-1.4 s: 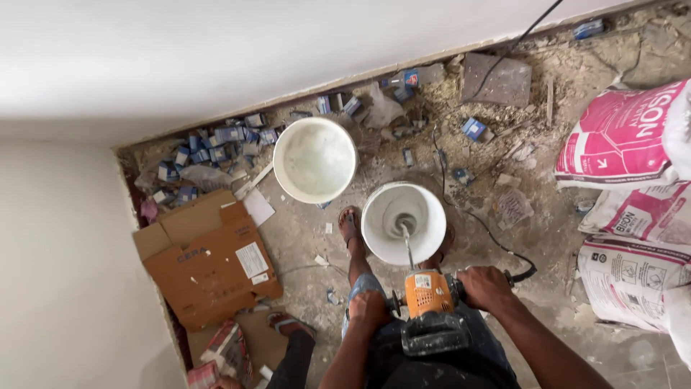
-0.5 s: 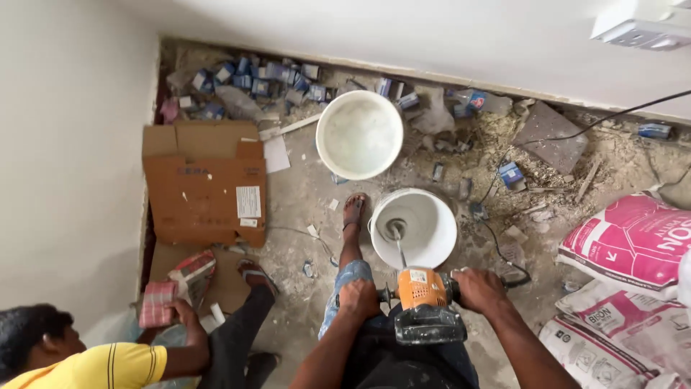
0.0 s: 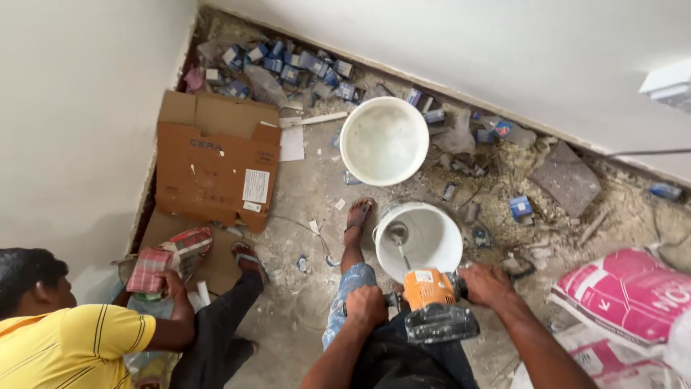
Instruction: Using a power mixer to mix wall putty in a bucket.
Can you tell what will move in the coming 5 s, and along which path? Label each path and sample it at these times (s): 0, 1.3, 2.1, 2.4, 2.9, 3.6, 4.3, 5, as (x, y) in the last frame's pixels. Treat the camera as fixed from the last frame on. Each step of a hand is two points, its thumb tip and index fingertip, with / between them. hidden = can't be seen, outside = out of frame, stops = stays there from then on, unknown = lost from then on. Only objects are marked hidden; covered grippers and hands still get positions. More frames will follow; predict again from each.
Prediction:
orange and black power mixer: (429, 291) (422, 272) (429, 272) (435, 274) (442, 284) (440, 324) (425, 334) (424, 330)
left hand: (380, 312)/(376, 306) (404, 308)/(390, 294) (408, 306)/(391, 302) (408, 305)/(395, 303) (410, 312)/(398, 307) (392, 332)/(385, 316) (378, 326)/(372, 311) (381, 324)/(372, 311)
right hand: (469, 286)/(465, 281) (466, 246)/(455, 245) (467, 249)/(461, 248) (472, 254)/(467, 249) (486, 273)/(477, 265) (478, 340)/(480, 330) (467, 353)/(467, 345) (470, 343)/(467, 333)

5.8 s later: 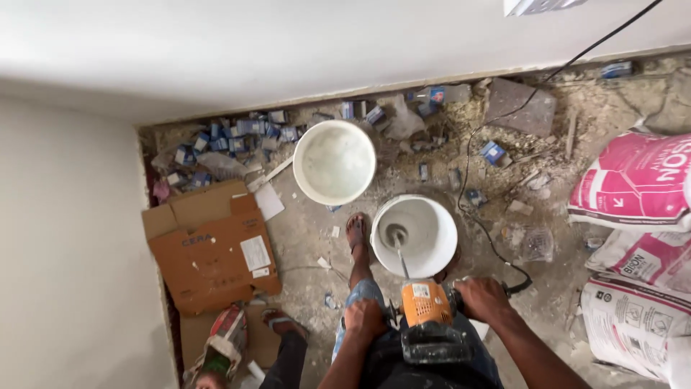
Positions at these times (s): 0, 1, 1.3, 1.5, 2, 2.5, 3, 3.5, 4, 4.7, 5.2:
orange and black power mixer: (425, 304) (424, 261) (412, 250) (404, 251) (397, 245) (405, 244) (419, 249) (437, 251) (444, 266) (449, 288) (445, 301)
left hand: (384, 320)/(373, 311) (390, 296)/(388, 296) (392, 293)/(386, 295) (395, 291)/(382, 292) (390, 295)/(383, 296) (390, 287)/(383, 287) (399, 287)/(394, 289) (415, 294)/(412, 295) (420, 297)/(411, 293) (414, 311)/(405, 311) (402, 321)/(398, 317)
right hand: (465, 295)/(459, 286) (456, 233)/(450, 229) (441, 220)/(438, 219) (429, 215)/(423, 214) (415, 207)/(409, 211) (424, 202)/(418, 206) (438, 210)/(430, 209) (468, 219)/(458, 217) (473, 242)/(468, 235) (489, 271)/(481, 262) (481, 289)/(477, 276)

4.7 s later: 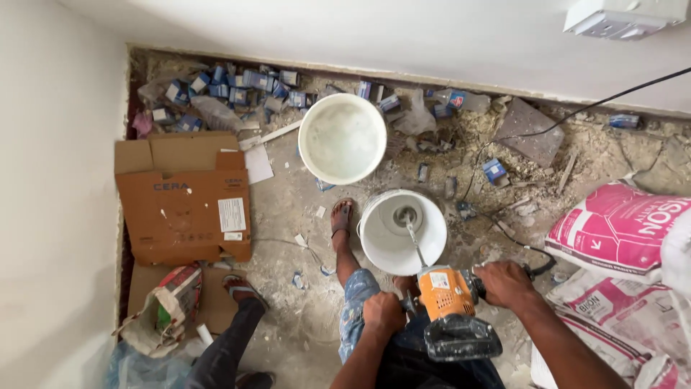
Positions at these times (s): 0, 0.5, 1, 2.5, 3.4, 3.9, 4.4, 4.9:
orange and black power mixer: (446, 295) (438, 307) (434, 314) (432, 285) (422, 249) (412, 241) (402, 239) (391, 244)
left hand: (404, 311)/(394, 309) (389, 317)/(385, 313) (386, 328)/(380, 318) (387, 300)/(384, 299) (395, 293)/(393, 293) (392, 286)/(390, 289) (383, 281)/(380, 283) (376, 288)/(372, 289)
right hand: (492, 287)/(485, 276) (479, 303)/(477, 289) (474, 316)/(474, 305) (480, 270)/(474, 264) (453, 223)/(449, 222) (438, 210)/(436, 211) (419, 204)/(419, 204) (414, 204)/(410, 207)

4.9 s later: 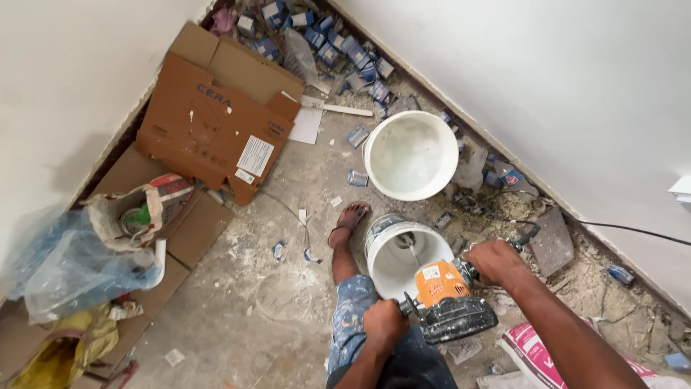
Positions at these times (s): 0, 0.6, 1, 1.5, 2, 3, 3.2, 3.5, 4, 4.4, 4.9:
orange and black power mixer: (441, 284) (428, 287) (438, 310) (424, 316) (409, 312) (427, 324) (430, 331) (430, 333) (448, 345) (442, 338) (447, 325)
left hand: (403, 314)/(396, 312) (392, 318)/(383, 309) (388, 303)/(386, 303) (404, 268)/(400, 265) (403, 283)/(398, 265) (404, 300)/(397, 287) (403, 306)/(396, 292) (404, 309)/(397, 291) (419, 320)/(413, 307) (415, 312)/(410, 296) (416, 296)/(415, 277)
right hand: (485, 263)/(478, 262) (479, 269)/(468, 269) (489, 316)/(481, 307) (442, 351)/(441, 350) (421, 349)/(419, 348) (438, 365)/(443, 359) (443, 370)/(448, 364) (445, 378)/(451, 369) (465, 388)/(469, 383) (464, 383)/(466, 378) (466, 369)/(466, 363)

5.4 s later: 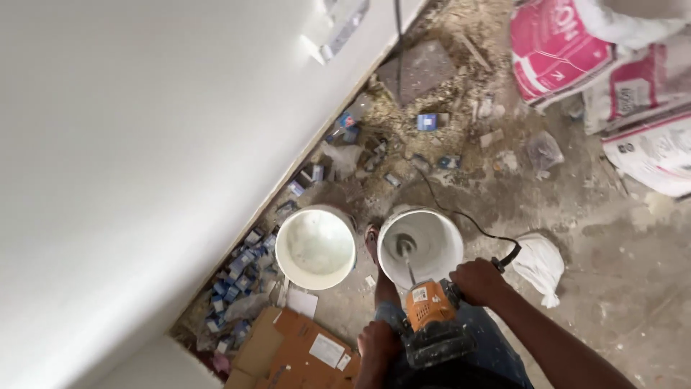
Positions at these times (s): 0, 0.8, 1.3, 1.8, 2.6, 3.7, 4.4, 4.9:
orange and black power mixer: (429, 306) (421, 277) (424, 270) (444, 275) (464, 294) (452, 304) (433, 297) (437, 297)
left hand: (391, 332)/(385, 332) (407, 321)/(400, 325) (414, 317)/(409, 320) (425, 314)/(420, 317) (434, 329)/(425, 325) (416, 331)/(404, 324) (403, 331)/(394, 328) (407, 331)/(397, 327)
right hand: (463, 283)/(462, 277) (446, 236)/(443, 235) (444, 223)/(443, 224) (468, 231)/(457, 227) (501, 271)/(495, 263) (495, 298)/(490, 289) (473, 282)/(470, 277) (477, 277)/(471, 271)

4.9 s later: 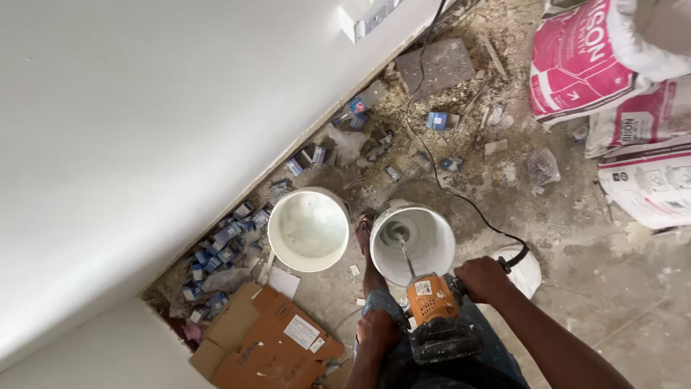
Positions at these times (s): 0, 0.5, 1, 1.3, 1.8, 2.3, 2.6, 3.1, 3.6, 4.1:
orange and black power mixer: (432, 299) (438, 297) (441, 303) (433, 299) (439, 294) (455, 303) (455, 306) (448, 315) (434, 310) (433, 292)
left hand: (397, 328)/(387, 323) (402, 328)/(394, 322) (397, 327)/(391, 326) (394, 329)/(389, 329) (406, 323)/(399, 324) (412, 327)/(404, 321) (415, 332)/(404, 322) (401, 327)/(395, 325) (385, 327)/(383, 329) (402, 328)/(394, 326)
right hand: (475, 285)/(470, 278) (482, 287)/(477, 280) (481, 291)/(478, 285) (471, 284)/(467, 278) (481, 275)/(472, 265) (498, 293)/(491, 282) (501, 303)/(495, 291) (492, 315)/(487, 303) (473, 302)/(468, 295) (472, 274)/(466, 270)

